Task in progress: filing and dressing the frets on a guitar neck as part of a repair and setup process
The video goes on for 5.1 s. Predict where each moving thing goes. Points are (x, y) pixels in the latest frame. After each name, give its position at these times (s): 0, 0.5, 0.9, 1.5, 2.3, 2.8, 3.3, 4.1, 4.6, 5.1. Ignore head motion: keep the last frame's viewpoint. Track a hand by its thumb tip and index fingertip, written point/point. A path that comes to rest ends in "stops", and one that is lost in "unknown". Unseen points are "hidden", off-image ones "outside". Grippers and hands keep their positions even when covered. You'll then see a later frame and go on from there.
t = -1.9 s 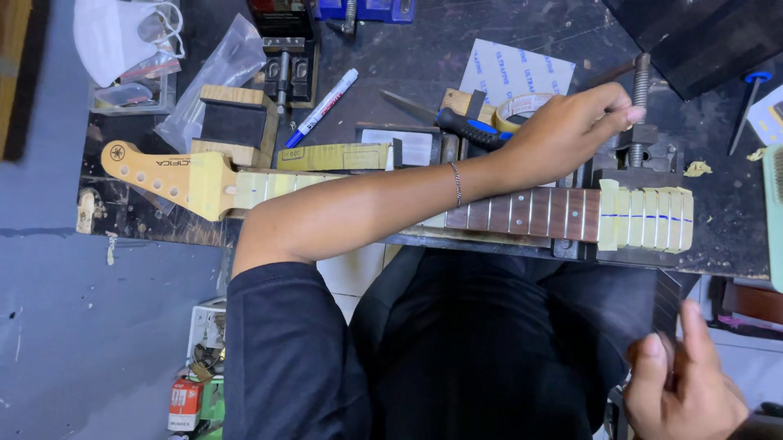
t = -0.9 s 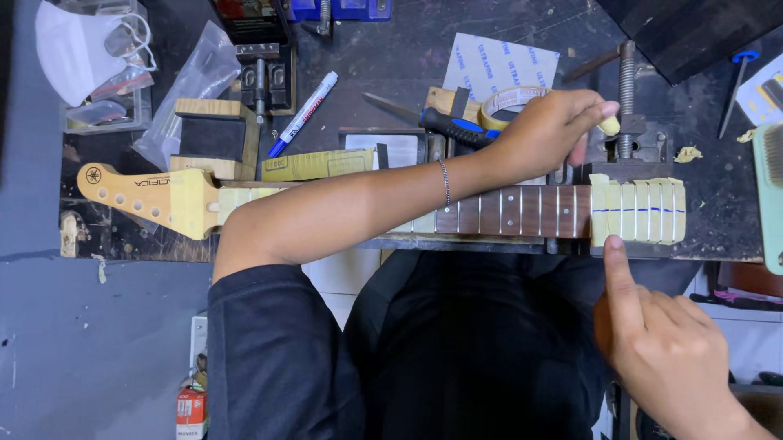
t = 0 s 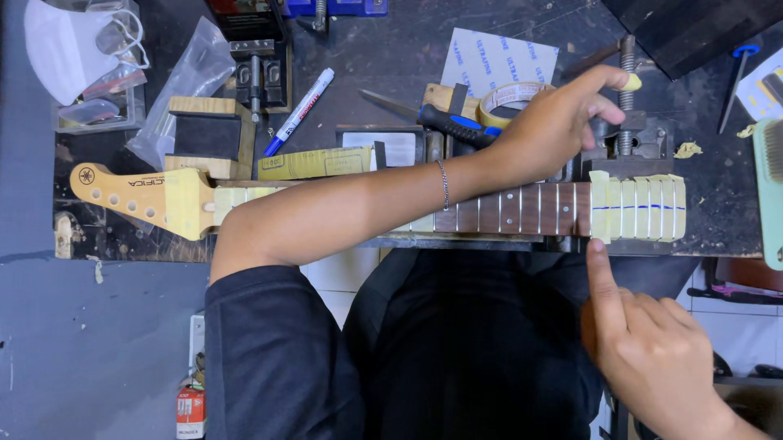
left hand: (570, 126)/(629, 83) (610, 164)/(613, 142) (595, 189)/(615, 153) (601, 183)/(614, 155) (600, 182)/(614, 154) (601, 182)/(614, 154) (603, 181)/(616, 153) (618, 185)/(635, 152) (609, 218)/(646, 210) (609, 231)/(642, 224)
right hand: (604, 290)/(595, 242) (614, 274)/(607, 229) (616, 257)/(602, 211) (605, 246)/(601, 203) (595, 241)/(603, 200) (616, 271)/(606, 215) (601, 295)/(606, 250) (611, 305)/(611, 261) stops

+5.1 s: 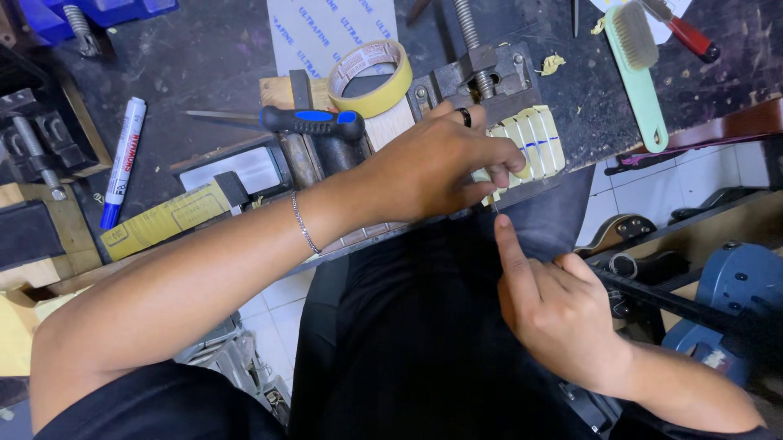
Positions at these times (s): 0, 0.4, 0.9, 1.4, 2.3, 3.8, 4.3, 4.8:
steel snap-off knife blade: (498, 213) (507, 219) (529, 242) (522, 251) (501, 254) (539, 239) (537, 225) (556, 212)
left hand: (492, 188)/(517, 173) (496, 187)/(518, 176) (512, 178)/(522, 202) (513, 175)/(521, 189) (497, 167)/(502, 186) (484, 192)/(478, 203) (492, 211)/(488, 213) (482, 223)/(480, 220)
right hand: (513, 261)/(501, 219) (523, 270)/(511, 229) (546, 263)/(536, 228) (533, 267)/(527, 230) (517, 271)/(509, 235) (548, 266)/(549, 230) (542, 252)/(547, 208) (559, 237)/(571, 188)

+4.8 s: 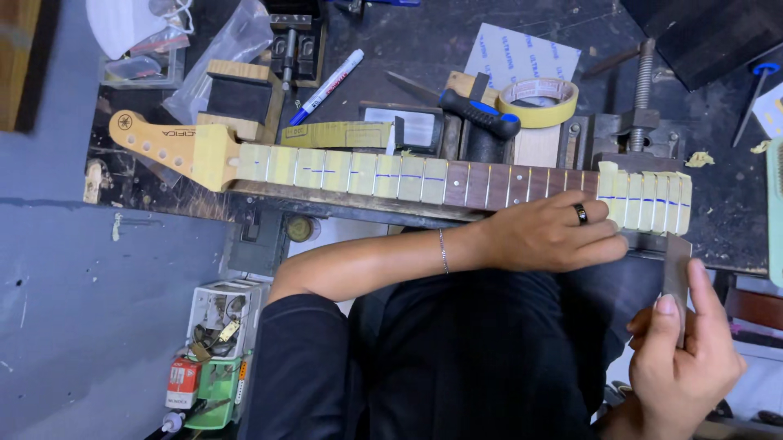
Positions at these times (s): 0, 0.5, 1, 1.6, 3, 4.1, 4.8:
steel snap-off knife blade: (677, 275) (667, 268) (669, 256) (672, 254) (630, 250) (696, 287) (738, 275)
left hand: (615, 237)/(608, 240) (613, 234)/(608, 241) (612, 238)/(611, 242) (592, 243)/(603, 242) (616, 232)/(622, 228) (618, 235)/(624, 237) (606, 236)/(617, 221)
right hand: (671, 298)/(701, 260) (667, 292)/(689, 254) (670, 280)/(692, 242) (672, 280)/(708, 238) (634, 289)/(640, 243) (711, 315)/(717, 279) (740, 294)/(752, 257)

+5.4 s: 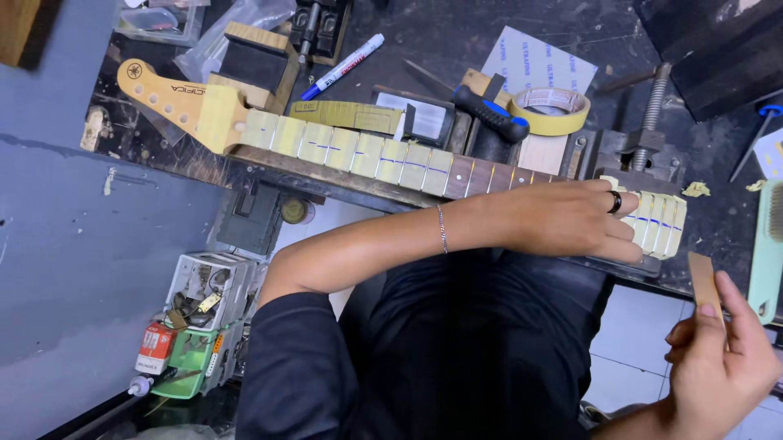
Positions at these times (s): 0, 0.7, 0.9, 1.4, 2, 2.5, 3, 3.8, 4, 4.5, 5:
steel snap-off knife blade: (705, 288) (703, 289) (704, 289) (687, 273) (690, 267) (689, 273) (634, 243) hidden hidden hidden (625, 237)
thin strip of yellow masking tape: hidden hidden hidden (636, 183) (640, 174) (653, 171) (666, 189) (655, 193) (656, 192) (654, 191) (648, 187)
left hand: (618, 230)/(623, 250) (633, 235)/(646, 244) (642, 204)/(643, 222) (642, 151)/(666, 179) (637, 133)/(670, 155) (685, 128)/(693, 150) (700, 183)/(724, 178) (670, 191)/(721, 171) (671, 180)/(709, 172) (671, 179)/(708, 171) (656, 166)/(700, 165)
right hand: (711, 307)/(728, 272) (709, 304)/(725, 272) (708, 307)/(723, 274) (685, 285)/(702, 262) (672, 275)/(694, 250) (680, 291)/(708, 268) (620, 278)/(643, 249) (606, 258)/(623, 222) (606, 258)/(625, 222) (630, 279)/(625, 222) (617, 291)/(629, 249)

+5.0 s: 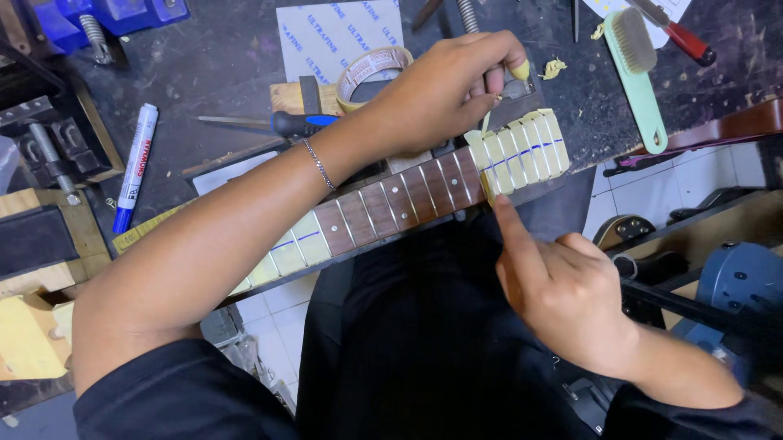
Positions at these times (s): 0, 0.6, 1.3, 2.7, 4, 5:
steel snap-off knife blade: (493, 186) (588, 143) (563, 142) hidden hidden hidden
left hand: (480, 94)/(514, 77) (454, 45)/(486, 42) (474, 29)/(467, 43) (400, 17)/(411, 31) (455, 93)/(463, 92) (416, 102)/(484, 80)
right hand: (516, 240)/(502, 200) (593, 153)/(607, 122) (562, 157)/(576, 125) (525, 195)/(519, 212) (518, 198)/(510, 214) (502, 232)/(493, 244)

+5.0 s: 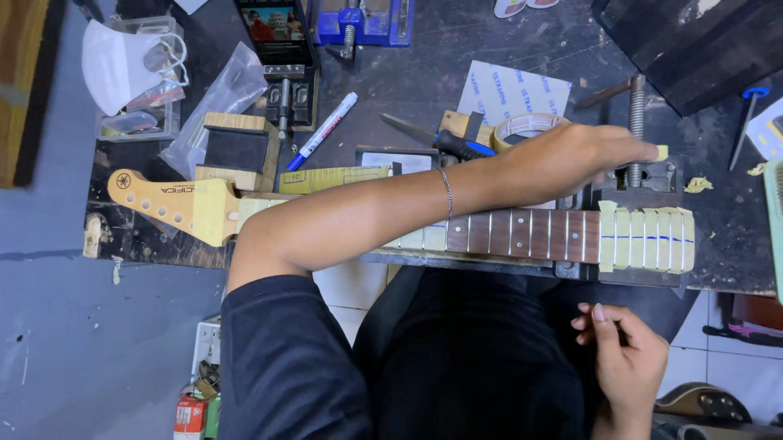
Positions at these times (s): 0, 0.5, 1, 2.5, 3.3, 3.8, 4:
left hand: (574, 161)/(652, 162) (637, 173)/(632, 161) (634, 223)/(650, 220) (634, 228)/(637, 228) (644, 232)/(645, 236) (647, 267)/(667, 267) (648, 242)/(669, 252)
right hand: (601, 308)/(586, 316) (607, 312)/(592, 318) (610, 296)/(624, 291) (610, 280)/(605, 275) (605, 279)/(607, 278) (602, 310)/(600, 308) (649, 305)/(656, 288)

